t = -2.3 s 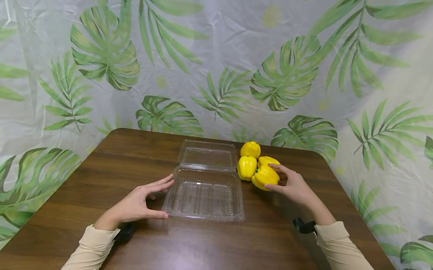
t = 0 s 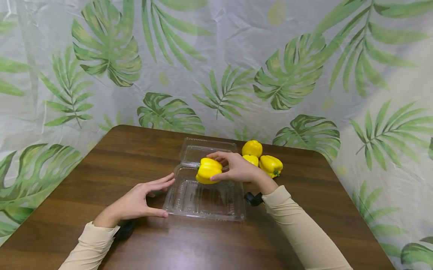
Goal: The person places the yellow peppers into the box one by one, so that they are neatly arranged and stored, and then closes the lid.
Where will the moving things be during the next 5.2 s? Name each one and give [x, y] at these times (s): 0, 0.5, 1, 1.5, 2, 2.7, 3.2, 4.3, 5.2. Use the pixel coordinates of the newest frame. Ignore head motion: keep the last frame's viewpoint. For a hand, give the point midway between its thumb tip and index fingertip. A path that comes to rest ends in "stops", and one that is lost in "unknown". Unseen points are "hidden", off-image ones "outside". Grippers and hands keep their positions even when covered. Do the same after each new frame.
yellow bell pepper: [209, 171] [200, 174] [195, 180] [189, 183] stops
right hand: [211, 168] [203, 171] [196, 176] [191, 179] [192, 179] [193, 179] [194, 178] [244, 151] [251, 157]

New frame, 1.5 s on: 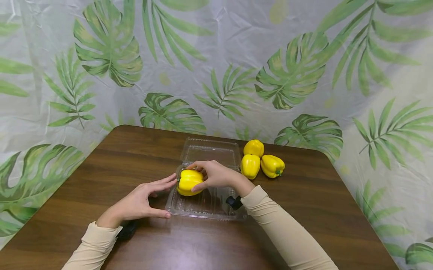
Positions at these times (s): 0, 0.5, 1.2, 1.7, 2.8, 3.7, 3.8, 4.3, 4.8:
right hand: [193, 178] [193, 179] [194, 179] [196, 178] [245, 151] [253, 157] [252, 157] [250, 160] [251, 162]

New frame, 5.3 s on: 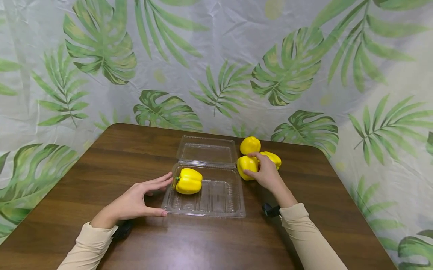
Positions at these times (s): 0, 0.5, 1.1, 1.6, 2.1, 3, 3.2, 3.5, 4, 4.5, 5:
yellow bell pepper: [247, 167] [250, 172] [249, 172] [247, 171] [249, 173] [252, 169] [252, 168] [249, 169] [241, 171] [237, 172] [232, 173]
right hand: [249, 163] [252, 168] [252, 166] [250, 166] [253, 167] [256, 165] [257, 164] [254, 164] [246, 167] [240, 168] [236, 169]

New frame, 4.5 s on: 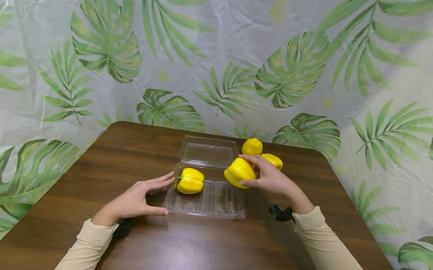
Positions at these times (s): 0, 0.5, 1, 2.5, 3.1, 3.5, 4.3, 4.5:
yellow bell pepper: [239, 173] [235, 174] [230, 176] [221, 183] stops
right hand: [243, 169] [238, 170] [234, 171] [223, 179] stops

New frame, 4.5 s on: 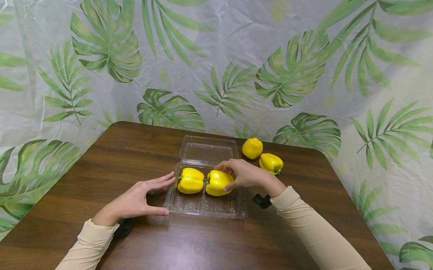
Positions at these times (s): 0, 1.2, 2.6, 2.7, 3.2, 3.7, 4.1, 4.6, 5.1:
yellow bell pepper: [271, 164] [271, 164] [270, 165] [270, 165] [270, 165] [270, 167] [271, 169] [270, 172] [269, 173]
right hand: [222, 179] [246, 157] [266, 156] [266, 156] [267, 158] [267, 160] [267, 162] [269, 164] [274, 165]

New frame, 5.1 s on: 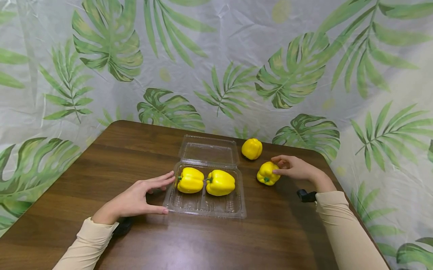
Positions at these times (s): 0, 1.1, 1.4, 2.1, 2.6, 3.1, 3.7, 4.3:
yellow bell pepper: [269, 173] [267, 173] [266, 173] [264, 173] [265, 173] [265, 172] [263, 169] [258, 168]
right hand: [274, 165] [271, 168] [270, 169] [266, 170] [265, 169] [265, 168] [264, 165] [259, 164]

